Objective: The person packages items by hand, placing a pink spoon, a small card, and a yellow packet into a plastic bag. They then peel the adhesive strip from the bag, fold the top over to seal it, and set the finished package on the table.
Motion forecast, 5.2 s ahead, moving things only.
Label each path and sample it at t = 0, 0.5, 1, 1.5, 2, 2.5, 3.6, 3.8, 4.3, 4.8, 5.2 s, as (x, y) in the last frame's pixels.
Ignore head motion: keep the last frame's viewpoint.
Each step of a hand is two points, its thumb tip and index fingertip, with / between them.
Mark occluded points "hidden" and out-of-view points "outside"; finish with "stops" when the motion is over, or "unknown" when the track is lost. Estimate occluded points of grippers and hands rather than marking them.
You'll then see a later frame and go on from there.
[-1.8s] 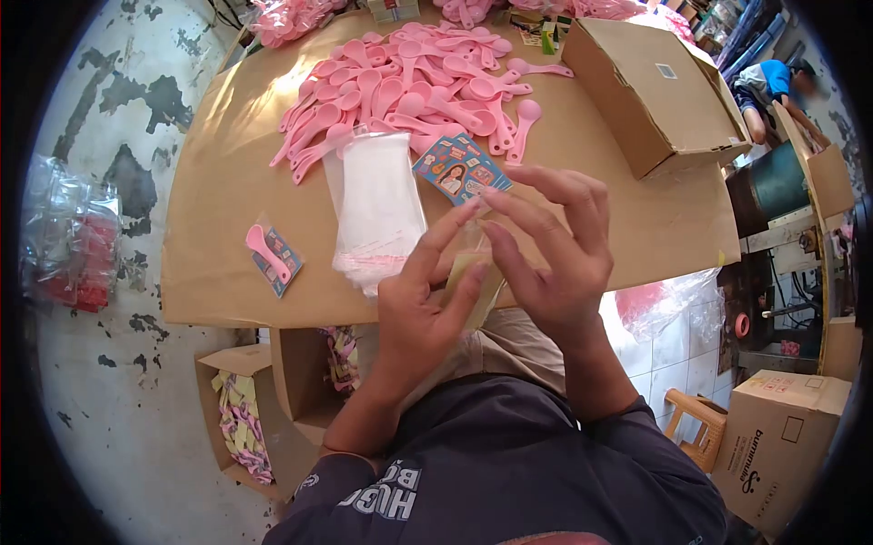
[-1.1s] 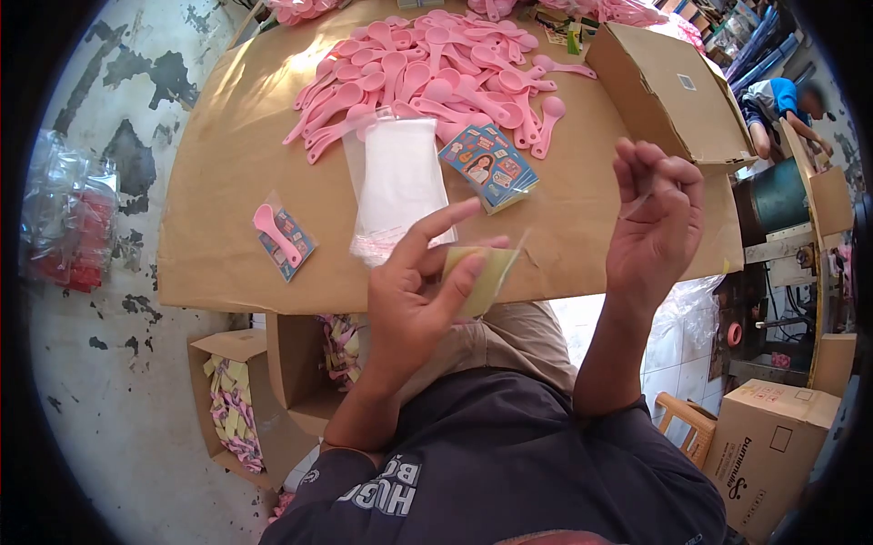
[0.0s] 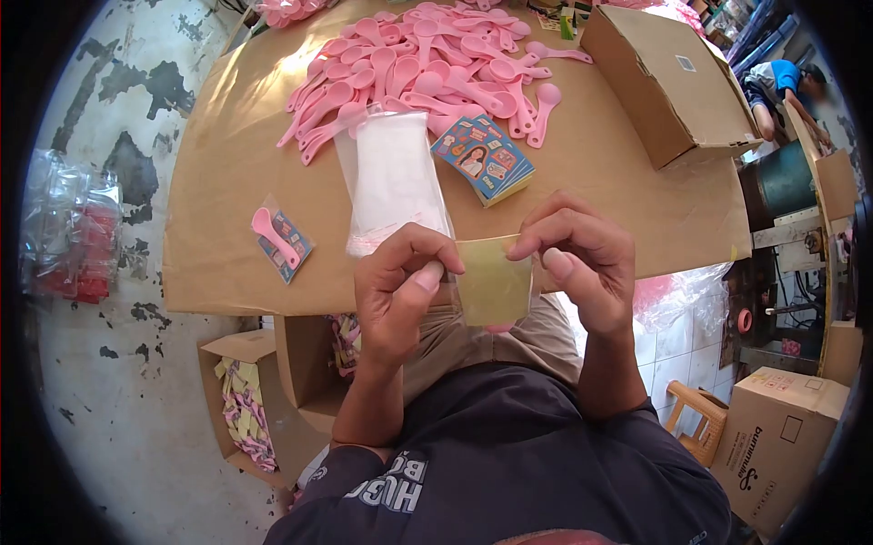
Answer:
clear packet with pink spoon and card: (494, 281) (400, 250) (291, 193) (280, 196) stops
blue picture card with yellow back: (482, 155) (482, 155) (479, 149) (495, 130) (529, 119) (460, 216) (423, 195) (417, 192) (385, 258) (388, 338) (405, 400)
clear self-seal plastic bag: hidden hidden (387, 193) (362, 180) (307, 161) (339, 209) (371, 163) (368, 167) (376, 261) (355, 368) (396, 459)
left hand: (436, 255)/(445, 257) (390, 253)/(390, 228) (297, 193)/(296, 186) (349, 177)/(339, 188) (312, 184)/(316, 185) (323, 196)/(330, 163) (446, 217)/(452, 175) (442, 220)/(445, 174) (342, 220)/(296, 137) (299, 325)/(219, 212) (278, 429)/(213, 282)
right hand: (532, 256)/(525, 246) (499, 240)/(504, 208) (492, 160)/(521, 138) (509, 147)/(530, 148) (537, 134)/(539, 142) (478, 236)/(482, 219) (484, 223)/(476, 206) (478, 228)/(467, 219) (442, 263)/(442, 257) (456, 348)/(429, 334) (481, 424)/(444, 399)

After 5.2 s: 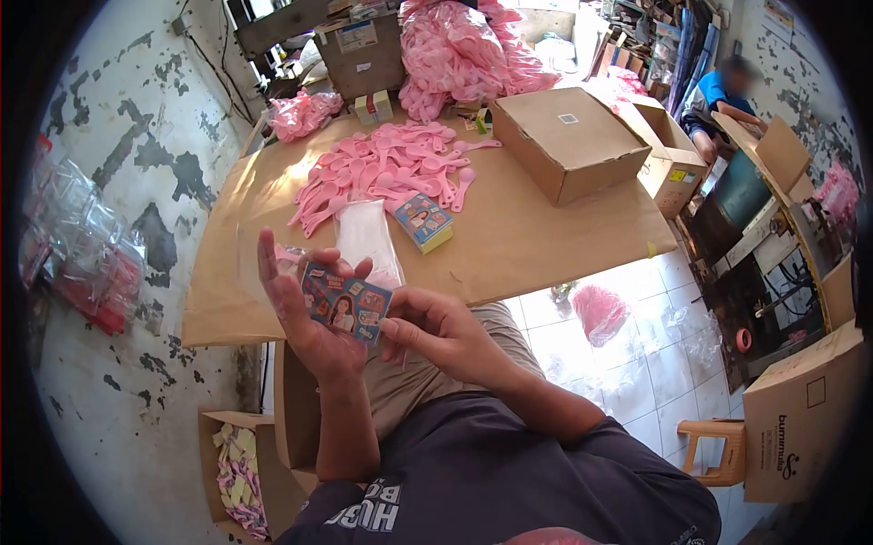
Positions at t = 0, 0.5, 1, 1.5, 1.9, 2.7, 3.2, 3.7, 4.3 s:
blue picture card with yellow back: (345, 305) (374, 275) (375, 264) (372, 271) (372, 275) (294, 265) (297, 269) (305, 250) (359, 228)
clear self-seal plastic bag: (327, 294) (367, 267) (365, 257) (368, 269) (372, 277) (310, 269) (311, 273) (325, 254) (381, 244)
pink plastic spoon: (462, 188) (462, 188) (462, 188) (462, 188) (462, 188) (462, 188) (489, 198) (433, 277) (417, 265)
left hand: (279, 273)/(266, 229) (306, 240)/(321, 203) (319, 234)/(346, 200) (338, 249)/(357, 218) (330, 245)/(343, 204) (270, 250)/(281, 228) (271, 257)/(282, 235) (268, 243)/(282, 214) (327, 213)/(348, 188)
right hand: (388, 323)/(371, 318) (391, 284)/(394, 286) (406, 277)/(405, 278) (387, 279)/(384, 271) (392, 291)/(399, 292) (447, 172)/(447, 166) (493, 205)/(491, 195) (446, 276)/(441, 270) (447, 271)/(442, 261)

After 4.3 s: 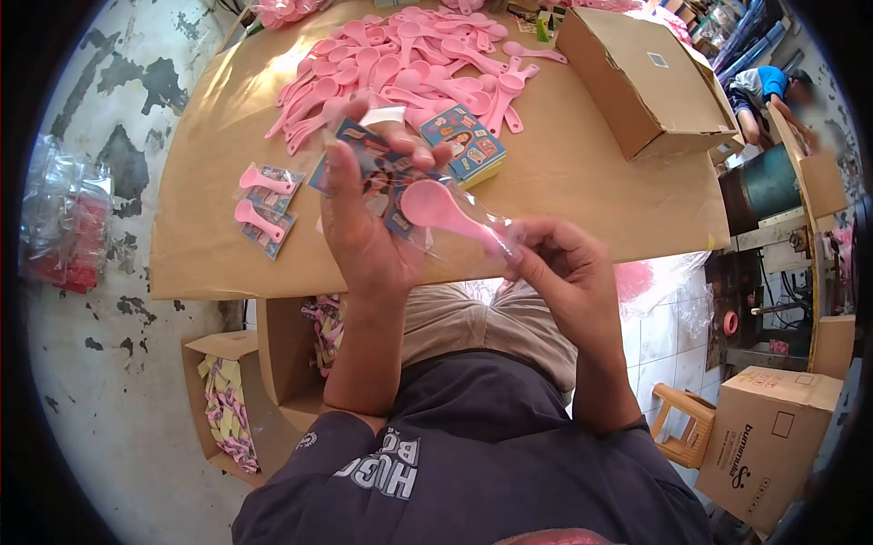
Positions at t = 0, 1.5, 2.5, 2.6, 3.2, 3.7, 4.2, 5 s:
blue picture card with yellow back: (378, 174) (498, 189) (466, 247) (477, 249) (495, 255) (493, 255) (457, 242) (517, 247)
clear self-seal plastic bag: (413, 202) (537, 191) (469, 225) (480, 227) (501, 237) (501, 243) (460, 239) (517, 242)
pink plastic spoon: (454, 218) (504, 190) (484, 230) (493, 232) (502, 224) (500, 236) (500, 225) (499, 208)
left hand: (319, 148)/(361, 100) (392, 152)/(434, 121) (477, 238)/(465, 163) (491, 233)/(470, 147) (501, 225)/(495, 149) (491, 243)/(485, 175) (449, 210)/(458, 189) (471, 218)/(490, 206)
right hand: (510, 250)/(500, 228) (510, 218)/(514, 172) (497, 152)/(500, 134) (518, 149)/(521, 132) (542, 165)/(547, 137) (586, 139)/(591, 122) (518, 200)/(506, 189) (552, 199)/(540, 201)

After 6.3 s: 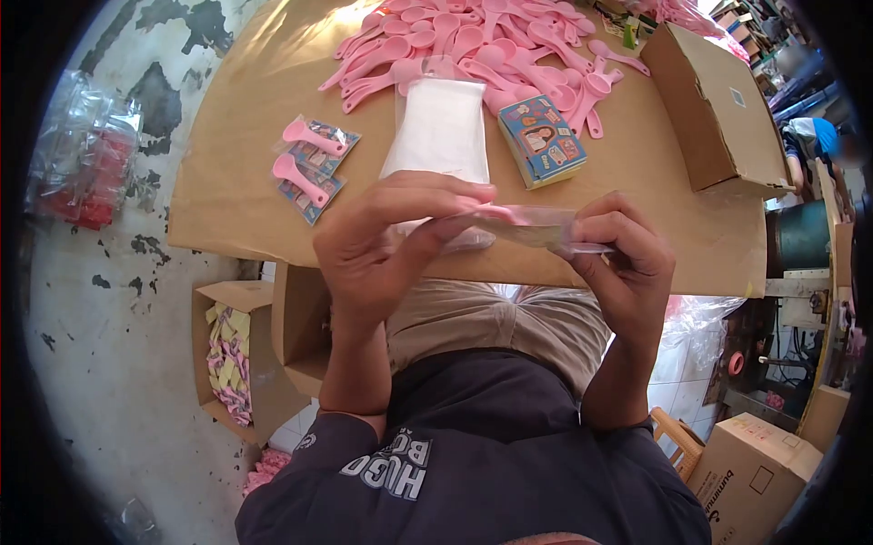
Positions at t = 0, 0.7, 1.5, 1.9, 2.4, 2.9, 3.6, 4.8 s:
blue picture card with yellow back: (525, 229) (487, 213) (460, 194) (319, 134) (299, 158) (324, 150) (290, 160) (295, 152)
clear self-seal plastic bag: (525, 226) (488, 206) (461, 191) (319, 134) (299, 158) (324, 150) (290, 160) (295, 152)
pink plastic spoon: (494, 214) (470, 176) (422, 163) (309, 126) (292, 153) (290, 136) (264, 147) (294, 146)
left hand: (454, 219)/(461, 194) (510, 215)/(509, 185) (464, 188)/(459, 152) (335, 158)/(316, 141) (280, 179)/(289, 138) (355, 143)/(336, 103) (312, 158)/(300, 129) (291, 149)/(278, 118)
right hand: (562, 244)/(564, 229) (593, 240)/(602, 189) (597, 358)/(600, 353) (597, 323)/(598, 313) (621, 235)/(610, 239) (607, 222)/(592, 227) (589, 209)/(575, 216) (521, 346)/(533, 297)

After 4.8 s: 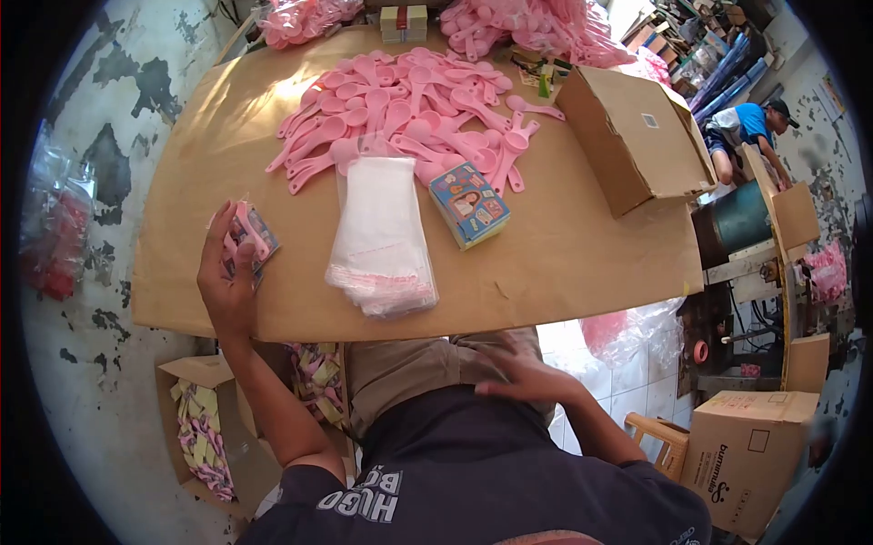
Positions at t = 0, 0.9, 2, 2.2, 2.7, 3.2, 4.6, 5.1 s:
blue picture card with yellow back: (251, 234) (233, 250) stops
clear self-seal plastic bag: (251, 234) (232, 248) stops
pink plastic spoon: (250, 229) (228, 241) stops
blue picture card with yellow back: (469, 202) (488, 189) (456, 239) (434, 260) (428, 219) (421, 257) (245, 291) (282, 253)
clear self-seal plastic bag: (379, 225) (360, 224) (373, 224) (375, 229) (390, 201) (412, 254) (261, 298) (310, 268)
pink plastic spoon: (532, 108) (532, 108) (532, 108) (532, 108) (532, 108) (532, 108) (541, 122) (446, 302)
left hand: (251, 235)/(235, 204) (338, 191)/(330, 200) (371, 219)/(373, 199) (387, 223)/(390, 204) (447, 245)/(445, 213) (380, 214)/(360, 136) (199, 287)/(216, 243) (225, 251)/(249, 202)
right hand: (480, 386)/(482, 341) (492, 199)/(506, 199) (473, 258)/(465, 244) (458, 272)/(452, 254) (475, 247)/(475, 232) (445, 265)/(444, 263) (559, 133)/(551, 127) (467, 324)/(458, 306)

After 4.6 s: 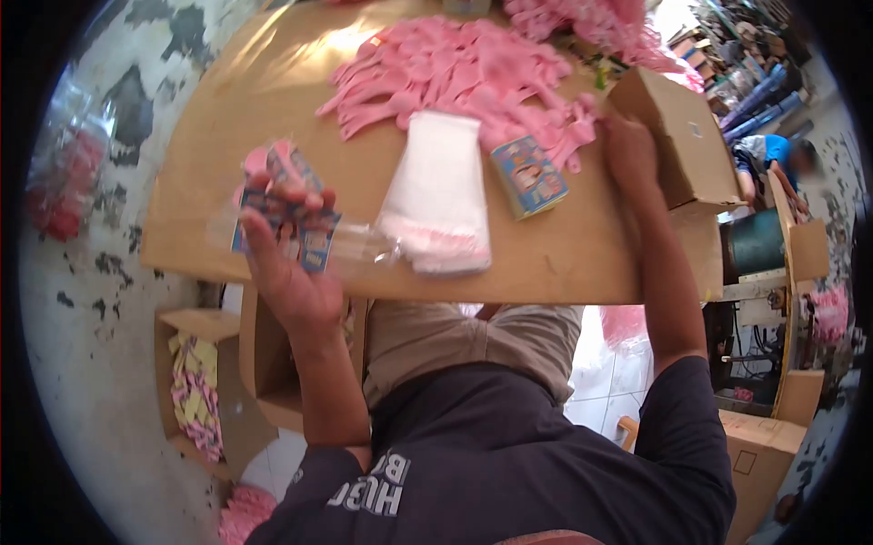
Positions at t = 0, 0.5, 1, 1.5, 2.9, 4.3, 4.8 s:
blue picture card with yellow back: (286, 230) (349, 189) (478, 215) (472, 205) (573, 332) (535, 289) (545, 276)
clear self-seal plastic bag: (311, 237) (383, 207) (501, 239) (491, 231) (583, 314) (536, 286) (545, 275)
pink plastic spoon: (596, 112) (502, 267) (477, 225) (453, 196) (534, 360) (511, 314) (526, 304)
left hand: (240, 215)/(264, 171) (287, 172)/(321, 126) (414, 170)/(474, 139) (443, 156)/(479, 142) (587, 290)/(590, 260) (527, 253)/(525, 225) (529, 246)/(529, 226)
right hand: (614, 125)/(606, 118) (527, 291)/(517, 272) (540, 273)/(538, 243) (569, 315)/(586, 292) (619, 240)/(607, 231) (646, 253)/(641, 252) (584, 249)/(575, 240)

